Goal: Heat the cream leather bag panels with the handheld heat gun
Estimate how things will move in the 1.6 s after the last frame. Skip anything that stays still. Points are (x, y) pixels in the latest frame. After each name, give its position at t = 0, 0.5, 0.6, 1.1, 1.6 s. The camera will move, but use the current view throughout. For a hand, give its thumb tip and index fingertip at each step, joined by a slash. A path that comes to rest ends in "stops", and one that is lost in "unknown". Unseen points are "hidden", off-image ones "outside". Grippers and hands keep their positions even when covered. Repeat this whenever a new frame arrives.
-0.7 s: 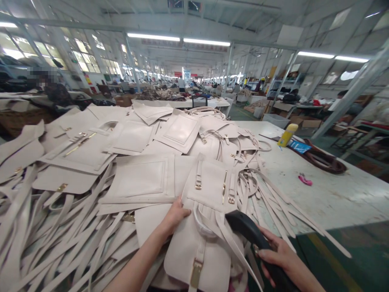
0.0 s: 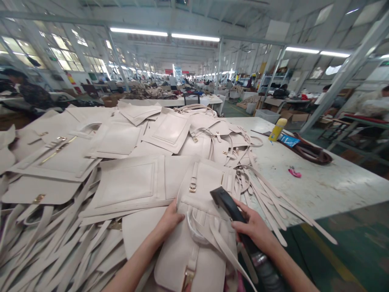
black handheld heat gun: (236, 217) (235, 211) (246, 225) (259, 246) (257, 211)
right hand: (235, 225)/(231, 199) (232, 220)/(232, 194) (243, 232)/(241, 204) (261, 258)/(255, 230) (251, 210)/(253, 195)

